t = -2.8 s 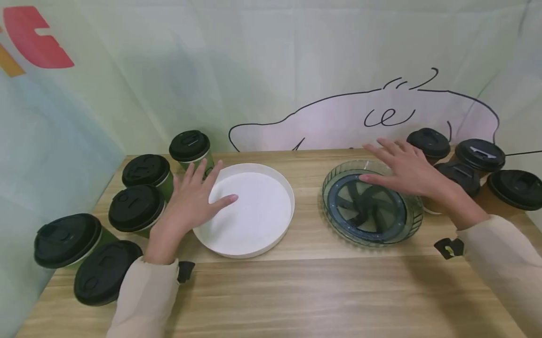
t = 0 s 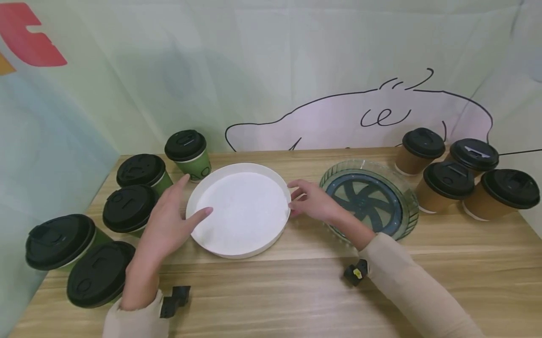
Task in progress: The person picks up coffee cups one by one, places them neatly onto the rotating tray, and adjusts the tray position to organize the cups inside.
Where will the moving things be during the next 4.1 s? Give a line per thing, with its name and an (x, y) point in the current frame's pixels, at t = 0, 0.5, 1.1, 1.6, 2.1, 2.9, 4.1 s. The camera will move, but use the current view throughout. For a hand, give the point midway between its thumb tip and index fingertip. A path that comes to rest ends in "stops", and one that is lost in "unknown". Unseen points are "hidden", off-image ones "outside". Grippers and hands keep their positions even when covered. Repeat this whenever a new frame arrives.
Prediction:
left hand: (190, 191) (183, 191) (153, 204) (127, 220) (109, 232) (98, 255) (98, 254)

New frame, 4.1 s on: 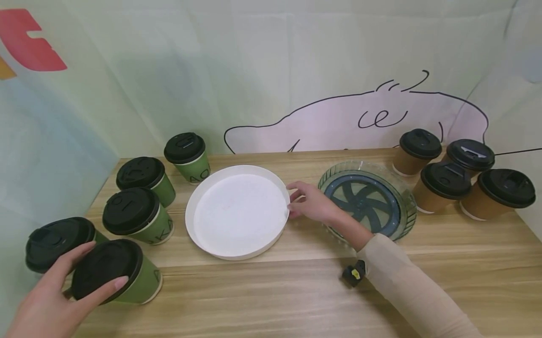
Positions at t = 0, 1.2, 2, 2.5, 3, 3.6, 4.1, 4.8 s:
green coffee cup with black lid: (118, 273) (154, 242) (161, 224) (173, 209) (180, 200) (189, 193) (194, 192) (196, 193)
left hand: (98, 256) (140, 221) (146, 200) (158, 187) (167, 179) (175, 171) (181, 172) (184, 176)

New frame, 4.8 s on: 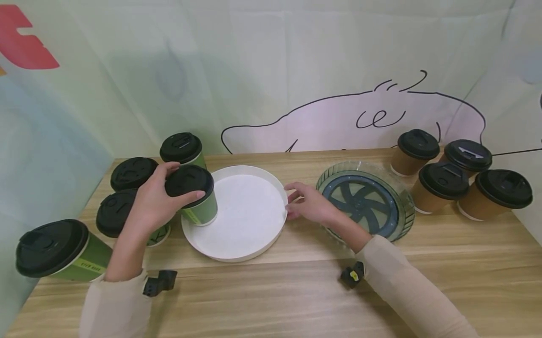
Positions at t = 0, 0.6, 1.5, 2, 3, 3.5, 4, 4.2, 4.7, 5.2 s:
green coffee cup with black lid: (192, 195) (192, 196) (192, 196) (192, 195) (195, 188) (196, 186) (197, 184) (200, 181) (201, 179) (206, 175)

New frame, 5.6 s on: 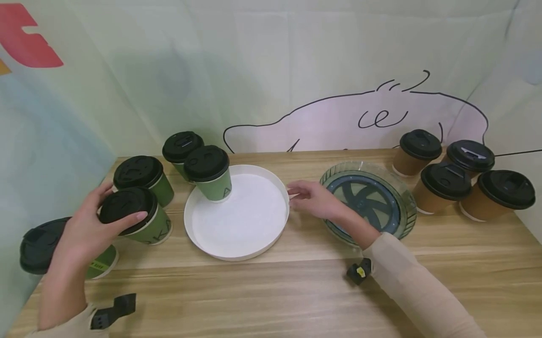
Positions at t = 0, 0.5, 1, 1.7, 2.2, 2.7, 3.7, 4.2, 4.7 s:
green coffee cup with black lid: (209, 173) (213, 171) (215, 171) (217, 169) (220, 168) stops
green coffee cup with black lid: (136, 216) (137, 215) (138, 216) (141, 212) (144, 207) (147, 201) (159, 189) (174, 187) (180, 187)
left hand: (121, 193) (119, 193) (121, 195) (121, 192) (123, 185) (128, 178) (142, 165) (159, 165) (164, 166)

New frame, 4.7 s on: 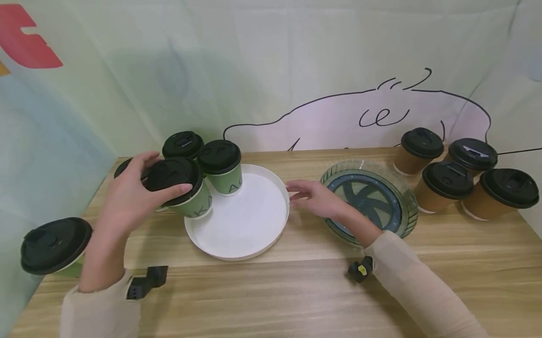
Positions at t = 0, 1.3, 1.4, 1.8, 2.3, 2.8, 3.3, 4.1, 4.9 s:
green coffee cup with black lid: (180, 188) (192, 195) (192, 195) (192, 194) (192, 194) (193, 194) (193, 194) (194, 193) (195, 188)

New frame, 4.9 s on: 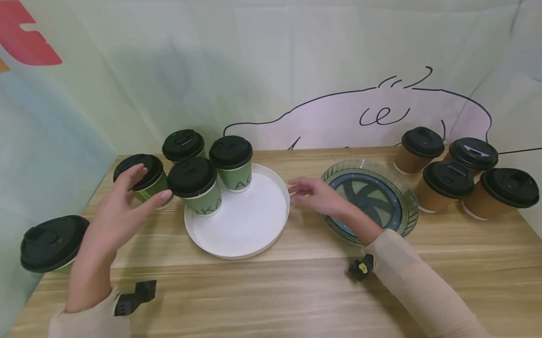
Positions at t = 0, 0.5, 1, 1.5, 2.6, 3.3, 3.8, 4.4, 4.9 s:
green coffee cup with black lid: (233, 164) (234, 164) (236, 165) (237, 164) (242, 164) (244, 165) stops
green coffee cup with black lid: (196, 187) (196, 185) (197, 184) (198, 183) (201, 180) (202, 178) (204, 175) stops

